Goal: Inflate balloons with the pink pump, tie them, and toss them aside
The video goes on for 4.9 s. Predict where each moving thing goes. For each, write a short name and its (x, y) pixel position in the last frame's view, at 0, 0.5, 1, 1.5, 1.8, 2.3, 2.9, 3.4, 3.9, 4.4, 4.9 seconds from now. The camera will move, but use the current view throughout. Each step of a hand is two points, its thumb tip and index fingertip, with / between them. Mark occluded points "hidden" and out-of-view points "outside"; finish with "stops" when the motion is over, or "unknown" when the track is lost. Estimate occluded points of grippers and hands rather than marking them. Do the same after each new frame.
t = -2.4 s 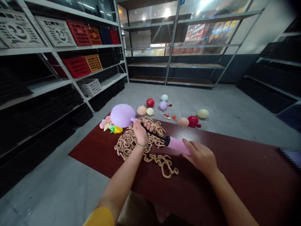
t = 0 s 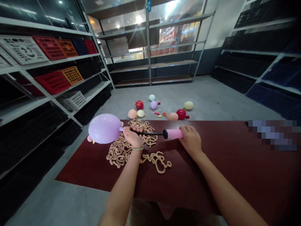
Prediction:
lavender balloon: (105, 129) (115, 127) (109, 119) (95, 131) (115, 107) (112, 108) (123, 116) stops
pink hand pump: (173, 134) (167, 134) (159, 141) (162, 141) (157, 141) (155, 144) (162, 152) (164, 157) (163, 157) (161, 155) (156, 151)
left hand: (126, 126)/(131, 129) (134, 126)/(138, 130) (131, 123)/(133, 126) (113, 122)/(119, 126) (133, 118)/(137, 124) (133, 111)/(133, 116) (139, 124)/(138, 128) (139, 125)/(139, 129) (139, 124)/(139, 128) stops
right hand: (181, 135)/(180, 128) (176, 138)/(172, 129) (164, 147)/(162, 134) (171, 145)/(165, 135) (162, 149)/(157, 137) (160, 152)/(154, 139) (168, 162)/(158, 149) (170, 168)/(159, 153) (170, 169)/(158, 154) (167, 168)/(157, 153) (163, 164)/(153, 148)

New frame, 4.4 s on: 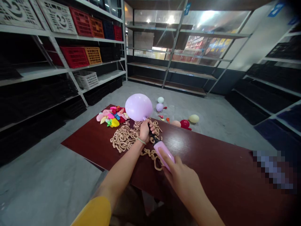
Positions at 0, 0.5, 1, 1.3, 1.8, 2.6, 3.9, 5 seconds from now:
lavender balloon: (139, 107) (138, 106) (138, 107) (137, 107) (137, 106) (137, 106) (128, 107) (110, 104)
pink hand pump: (163, 153) (159, 148) (159, 147) (162, 151) (160, 148) (165, 150) (166, 145) (160, 138)
left hand: (150, 119)/(149, 122) (151, 118)/(151, 122) (151, 119)/(150, 122) (150, 119)/(149, 123) (149, 118)/(149, 122) (148, 119)/(148, 123) (145, 118)/(148, 124) (134, 111)/(136, 115)
right hand: (166, 166)/(160, 151) (164, 162)/(158, 145) (162, 160)/(158, 143) (166, 164)/(159, 146) (163, 161)/(157, 144) (166, 161)/(162, 143) (172, 153)/(168, 142) (166, 147)/(160, 137)

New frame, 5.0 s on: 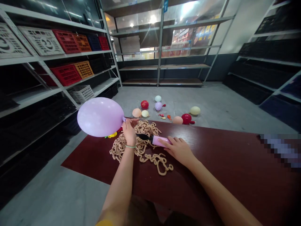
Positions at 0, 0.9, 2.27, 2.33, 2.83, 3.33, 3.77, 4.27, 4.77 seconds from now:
lavender balloon: (101, 117) (177, 112) (197, 112) (188, 109) (177, 103) (177, 115) (166, 112) (175, 117) (182, 124)
pink hand pump: (159, 141) (164, 146) stops
short piece of tan cord: (168, 167) (168, 167) (168, 167) (168, 167) (168, 166) (178, 140) (179, 129) (150, 119) (158, 125)
left hand: (127, 119)/(131, 122) (171, 141)/(169, 145) (164, 132)/(163, 134) (160, 130)/(160, 131) (153, 126)/(153, 130) (158, 127)/(158, 131) (159, 129)/(160, 132) (160, 129)/(160, 131) (160, 129)/(162, 130)
right hand: (167, 149)/(160, 140) (171, 138)/(168, 138) (180, 138)/(177, 137) (176, 141)/(175, 143) (170, 170)/(169, 169) (183, 140)/(180, 139) (185, 126)/(182, 123) (155, 110)/(154, 114) (161, 122)/(160, 124)

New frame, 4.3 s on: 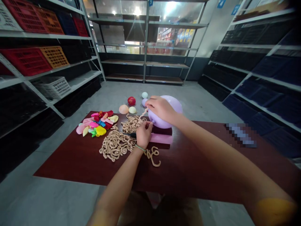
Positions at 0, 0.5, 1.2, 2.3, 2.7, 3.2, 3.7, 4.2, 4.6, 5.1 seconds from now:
lavender balloon: (166, 111) (173, 117) (167, 115) (163, 102) (178, 113) (172, 119) (171, 119) (169, 119) (171, 121) (174, 120)
short piece of tan cord: (143, 114) (151, 119) (155, 120) (155, 126) (152, 125) (159, 120) (162, 123) (158, 125) (154, 125) (153, 124)
left hand: (152, 123)/(152, 125) (152, 123)/(154, 124) (150, 120)/(150, 123) (150, 121)/(151, 123) (154, 125)/(154, 126) (156, 125)/(158, 121) (161, 125)/(161, 130) (164, 131)/(162, 136) (161, 125)/(160, 134) (159, 124)/(161, 131)
right hand: (149, 105)/(147, 109) (154, 116)/(154, 118) (162, 122)/(159, 122) (159, 130)/(158, 131) (157, 126)/(154, 129) (161, 115)/(159, 116) (163, 116)/(161, 115) (152, 123)/(153, 120) (159, 118)/(153, 118) (160, 117)/(159, 120)

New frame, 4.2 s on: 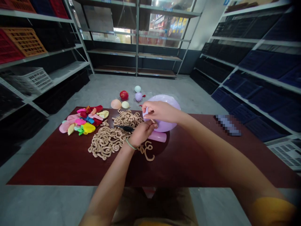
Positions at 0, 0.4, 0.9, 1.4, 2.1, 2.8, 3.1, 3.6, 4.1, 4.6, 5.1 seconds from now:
left hand: (157, 125)/(155, 130) (153, 119)/(154, 129) (152, 118)/(154, 125) (152, 118)/(151, 123) (153, 119)/(150, 120) (147, 119)/(147, 118) (149, 120)/(148, 119) (151, 121)/(149, 121) (151, 120)/(150, 121) stops
right hand: (145, 118)/(145, 114) (152, 112)/(146, 111) (153, 110)/(152, 114) (158, 121)/(157, 123) (153, 117)/(152, 119) (151, 118)/(151, 120) (153, 117)/(152, 118) (154, 119)/(155, 120) (162, 117)/(159, 118) (158, 118)/(156, 119) (162, 120)/(158, 121)

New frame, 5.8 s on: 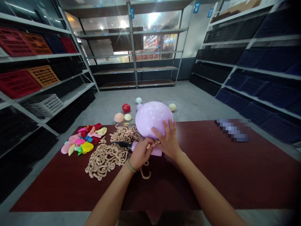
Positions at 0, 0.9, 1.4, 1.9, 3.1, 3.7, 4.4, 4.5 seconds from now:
lavender balloon: (154, 120) (126, 113) stops
pink hand pump: (153, 151) (153, 151) (140, 149) (141, 150) (141, 150) (141, 150) (136, 149) (136, 148)
uninflated yellow balloon: (87, 147) (87, 147) (87, 147) (86, 148) (124, 129) (146, 135) (132, 133) (127, 133)
left hand: (154, 144)/(154, 146) (117, 130)/(119, 129) (118, 127)/(120, 126) (88, 147)/(89, 144) (116, 126)/(120, 126) (131, 131)/(135, 137) (134, 133)/(137, 132) (130, 132)/(132, 130)
right hand: (153, 140)/(151, 130) (148, 136)/(146, 132) (144, 153)/(140, 144) (128, 156)/(120, 153) (130, 141)/(132, 136) (146, 136)/(147, 135) (140, 144)/(136, 142) (140, 142)/(136, 140)

